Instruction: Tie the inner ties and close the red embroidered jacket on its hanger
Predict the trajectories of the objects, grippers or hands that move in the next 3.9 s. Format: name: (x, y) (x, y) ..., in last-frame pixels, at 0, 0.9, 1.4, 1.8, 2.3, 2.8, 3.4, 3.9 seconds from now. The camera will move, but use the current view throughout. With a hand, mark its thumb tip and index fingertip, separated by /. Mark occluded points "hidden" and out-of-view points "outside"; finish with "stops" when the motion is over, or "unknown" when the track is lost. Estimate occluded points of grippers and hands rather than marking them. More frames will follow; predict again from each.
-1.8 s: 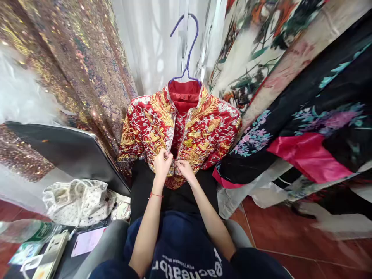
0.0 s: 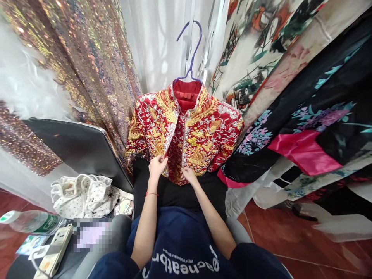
red and gold embroidered jacket: (189, 133) (199, 141) (202, 141) (207, 145) (223, 148) (215, 152) (205, 157) (196, 172)
right hand: (178, 165)/(179, 164) (195, 105)/(200, 91) (206, 104)/(203, 95) (204, 104)/(203, 103) (254, 115)/(248, 115) unknown

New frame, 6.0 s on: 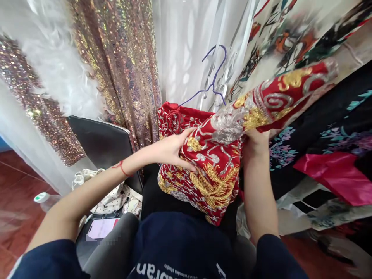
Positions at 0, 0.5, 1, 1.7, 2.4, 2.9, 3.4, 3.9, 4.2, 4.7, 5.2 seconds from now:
red and gold embroidered jacket: (218, 155) (166, 143) (102, 138) (114, 130) (99, 137) stops
red embroidered skirt: (180, 128) (180, 128) (180, 128) (180, 128) (213, 144) (222, 148) (216, 152) (212, 150) (211, 148) (211, 144) (211, 130)
left hand: (191, 169)/(199, 145) (141, 123)/(140, 121) (64, 113)/(74, 115) (115, 137)/(114, 136) (184, 107)/(184, 109) (186, 117)/(185, 112) (185, 122)/(186, 113) (182, 129)/(184, 113) (180, 120)/(184, 114) stops
right hand: (238, 125)/(239, 111) (175, 122)/(177, 116) (105, 137)/(95, 134) (116, 168)/(110, 168) (184, 177)/(184, 177) (183, 140)/(183, 146) (243, 150)/(235, 158) (211, 142)/(205, 145) (187, 130)/(184, 131) (184, 120)/(187, 126) (186, 123)/(189, 126)

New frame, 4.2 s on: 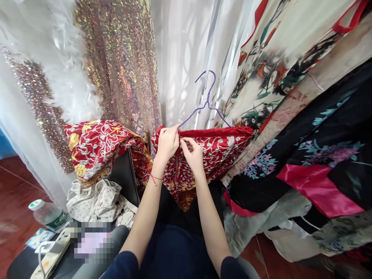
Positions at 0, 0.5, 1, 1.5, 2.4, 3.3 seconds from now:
red embroidered skirt: (201, 159) (201, 156) (204, 151) (199, 147) (207, 147) (204, 150)
left hand: (176, 132)/(180, 127) (177, 134)/(182, 127) (178, 132)/(183, 126) (176, 126)/(180, 122) (178, 128)/(181, 122) (166, 139)/(165, 135)
right hand: (182, 142)/(180, 142) (180, 132)/(182, 138) (181, 135)/(184, 138) (178, 128)/(181, 133) (181, 137)/(183, 140) (190, 141)/(185, 144)

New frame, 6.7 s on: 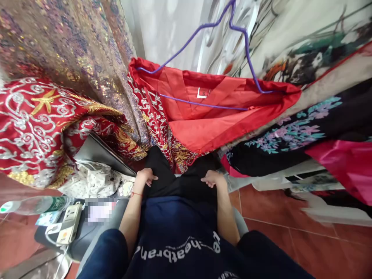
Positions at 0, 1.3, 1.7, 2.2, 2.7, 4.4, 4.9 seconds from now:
red embroidered skirt: (203, 112) (197, 126) (193, 124) (194, 134) (179, 148) (95, 76) (66, 140)
left hand: (158, 179)/(153, 182) (155, 106)/(139, 102) (127, 61)/(131, 64) (135, 88)/(140, 95) (172, 132)/(163, 112) unknown

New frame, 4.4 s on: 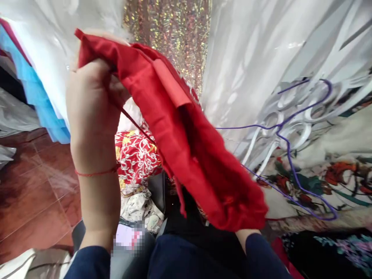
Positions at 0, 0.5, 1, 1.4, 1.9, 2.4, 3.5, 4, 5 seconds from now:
red embroidered skirt: (186, 136) (139, 161) (129, 170) (118, 176) (125, 173) (107, 182) (205, 179) (205, 188) (230, 178)
left hand: (102, 48)/(122, 54) (94, 175)/(96, 172) (101, 171)/(98, 170) (52, 187)/(74, 178) (98, 193)/(98, 181) (54, 179)/(69, 176) (91, 170)/(93, 163) (134, 181)/(124, 155) (218, 153)/(229, 149)

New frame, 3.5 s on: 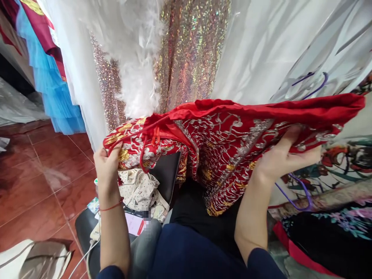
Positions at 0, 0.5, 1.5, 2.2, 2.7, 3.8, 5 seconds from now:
red embroidered skirt: (232, 143) (229, 155) (243, 157) (246, 173) (249, 167) (247, 167) (242, 159)
purple wire hanger: (302, 101) (302, 101) (302, 101) (280, 107) (285, 104) (288, 106) (288, 108)
left hand: (121, 142)/(119, 138) (160, 154)/(149, 132) (229, 139)/(239, 135) (242, 132)/(235, 138) (233, 131)/(228, 136) (234, 137)/(229, 143) (199, 112)/(199, 115)
right hand: (293, 131)/(300, 128) (268, 144)/(272, 137) (284, 169)/(266, 166) (278, 192)/(272, 195) (313, 181)/(299, 183) (294, 152)/(288, 152) (292, 152)/(294, 162)

